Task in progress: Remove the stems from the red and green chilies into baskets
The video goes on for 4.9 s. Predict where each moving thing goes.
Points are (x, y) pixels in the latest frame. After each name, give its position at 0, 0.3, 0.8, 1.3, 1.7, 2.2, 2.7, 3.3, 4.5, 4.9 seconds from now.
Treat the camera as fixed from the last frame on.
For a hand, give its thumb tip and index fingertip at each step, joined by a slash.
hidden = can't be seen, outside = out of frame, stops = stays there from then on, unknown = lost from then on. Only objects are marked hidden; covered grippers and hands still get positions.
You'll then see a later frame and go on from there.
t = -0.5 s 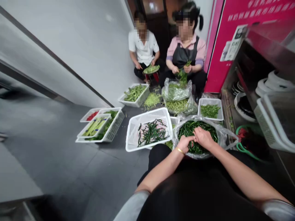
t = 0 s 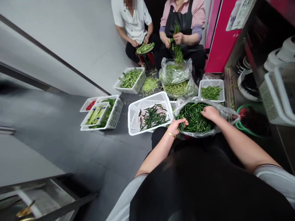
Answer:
bunch of green chilies: (182, 125) (182, 126) (191, 128) (178, 123) (179, 125) (179, 125) (181, 121) (183, 129) (182, 127) (185, 127)
left hand: (187, 118)/(185, 119) (188, 119)/(185, 122) (196, 119)/(193, 120) (185, 118)/(183, 119) (185, 118)/(183, 121) (185, 119)/(183, 122) (189, 117)/(187, 117) (191, 124)/(189, 121) (188, 122)/(186, 120) (191, 122)/(189, 120)
right hand: (202, 112)/(204, 113) (199, 109)/(203, 111) (194, 111)/(194, 112) (199, 118)/(198, 119) (199, 123)/(198, 122) (196, 123)/(195, 122) (195, 113)/(199, 116) (198, 114)/(200, 111) (191, 124)/(190, 122) (199, 109)/(199, 110)

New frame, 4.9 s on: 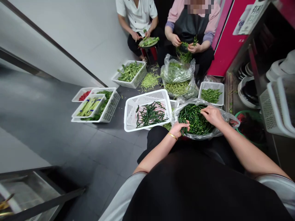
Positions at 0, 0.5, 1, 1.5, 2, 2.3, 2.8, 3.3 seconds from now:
bunch of green chilies: (184, 130) (185, 122) (147, 110) hidden hidden hidden hidden hidden
left hand: (191, 125)/(189, 122) (195, 123)/(192, 121) (153, 108)/(148, 106) (184, 123)/(185, 122) (195, 123)/(194, 122) (188, 117)/(188, 119) (176, 121)/(177, 125) (164, 135)/(165, 137)
right hand: (200, 113)/(199, 113) (194, 125)/(193, 128) (203, 118)/(202, 116) (197, 122)/(197, 122) (194, 119)/(195, 122) (194, 121)/(192, 119) (198, 142)/(196, 143) (192, 161)/(185, 155)

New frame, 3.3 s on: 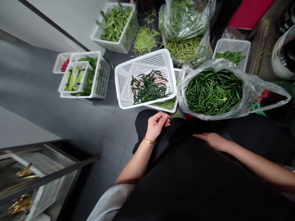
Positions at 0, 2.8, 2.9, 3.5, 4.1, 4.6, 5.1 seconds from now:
bunch of green chilies: hidden hidden hidden (202, 108) (220, 97) (215, 105) (217, 99)
left hand: (169, 115)/(169, 117) (184, 121)/(184, 120) (187, 124)/(188, 123) (208, 99)/(210, 101) (232, 95)/(230, 94) (231, 93)/(221, 100) (228, 99)/(220, 103)

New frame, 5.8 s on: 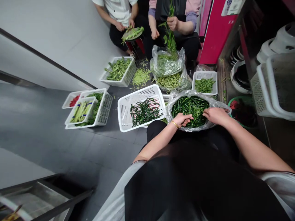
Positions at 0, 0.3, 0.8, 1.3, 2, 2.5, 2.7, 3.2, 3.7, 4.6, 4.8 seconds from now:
bunch of green chilies: (187, 121) (184, 119) (191, 113) (179, 118) (183, 119) (187, 125) (177, 121) (176, 120) (181, 116) (176, 121) (178, 119)
left hand: (194, 115)/(193, 119) (191, 115)/(190, 118) (197, 114)/(196, 112) (185, 109)/(182, 114) (188, 109)/(185, 113) (195, 123)/(188, 123) (183, 119)/(183, 117) (182, 114)/(182, 116) (190, 116)/(188, 115) (180, 112)/(179, 114) (180, 115)/(181, 111)
right hand: (203, 115)/(206, 116) (203, 120)/(206, 120) (198, 109)/(201, 112) (200, 123)/(203, 121) (191, 118)/(194, 123) (193, 132)/(192, 135) (200, 116)/(202, 117) (194, 112)/(197, 115) (187, 113)/(188, 114) (199, 116)/(199, 114) (199, 120)/(202, 120)

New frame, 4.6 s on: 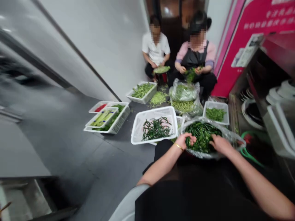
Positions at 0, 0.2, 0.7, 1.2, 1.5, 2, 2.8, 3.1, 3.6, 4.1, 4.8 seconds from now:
bunch of green chilies: (188, 141) (190, 140) (187, 141) (188, 142) (187, 142) (188, 144) (194, 145) (189, 143) (193, 147) (189, 143) (192, 139)
left hand: (193, 134)/(192, 135) (193, 136)/(194, 133) (194, 135)/(194, 135) (194, 136)/(193, 136) (194, 137)/(193, 137) (195, 138)/(194, 140) (200, 139)/(200, 142) (194, 135)/(191, 136) (199, 139)/(198, 141) (194, 136)/(191, 139) (200, 139)/(195, 139)
right hand: (211, 141)/(211, 139) (211, 146)/(214, 147) (206, 145)/(211, 145) (206, 132)/(207, 132) (211, 139)/(212, 140) (206, 130)/(207, 132) (212, 133)/(215, 135) (208, 142)/(211, 142) (201, 149)/(204, 154) (211, 138)/(212, 138) (203, 144)/(205, 147)

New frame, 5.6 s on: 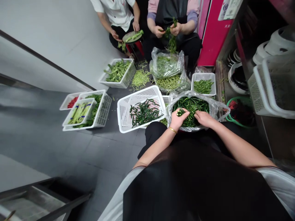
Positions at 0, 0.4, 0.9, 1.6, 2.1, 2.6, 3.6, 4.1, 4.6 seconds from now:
bunch of green chilies: (181, 113) (175, 119) (176, 117) (180, 123) (171, 119) (184, 114) (174, 119) (174, 118) (177, 119)
left hand: (188, 112)/(184, 112) (182, 113)/(179, 114) (185, 114)/(183, 114) (186, 116)/(184, 118) (175, 111)/(174, 113) (190, 117)/(185, 115) (181, 116)/(180, 115) (180, 115)/(179, 112) (185, 117)/(183, 115)
right hand: (194, 115)/(195, 117) (195, 109)/(197, 112) (190, 109)/(193, 112) (185, 127)/(188, 130) (188, 123)/(189, 122) (189, 110)/(190, 112) (196, 113)/(197, 114) (200, 113)/(198, 112) (201, 114)/(199, 110)

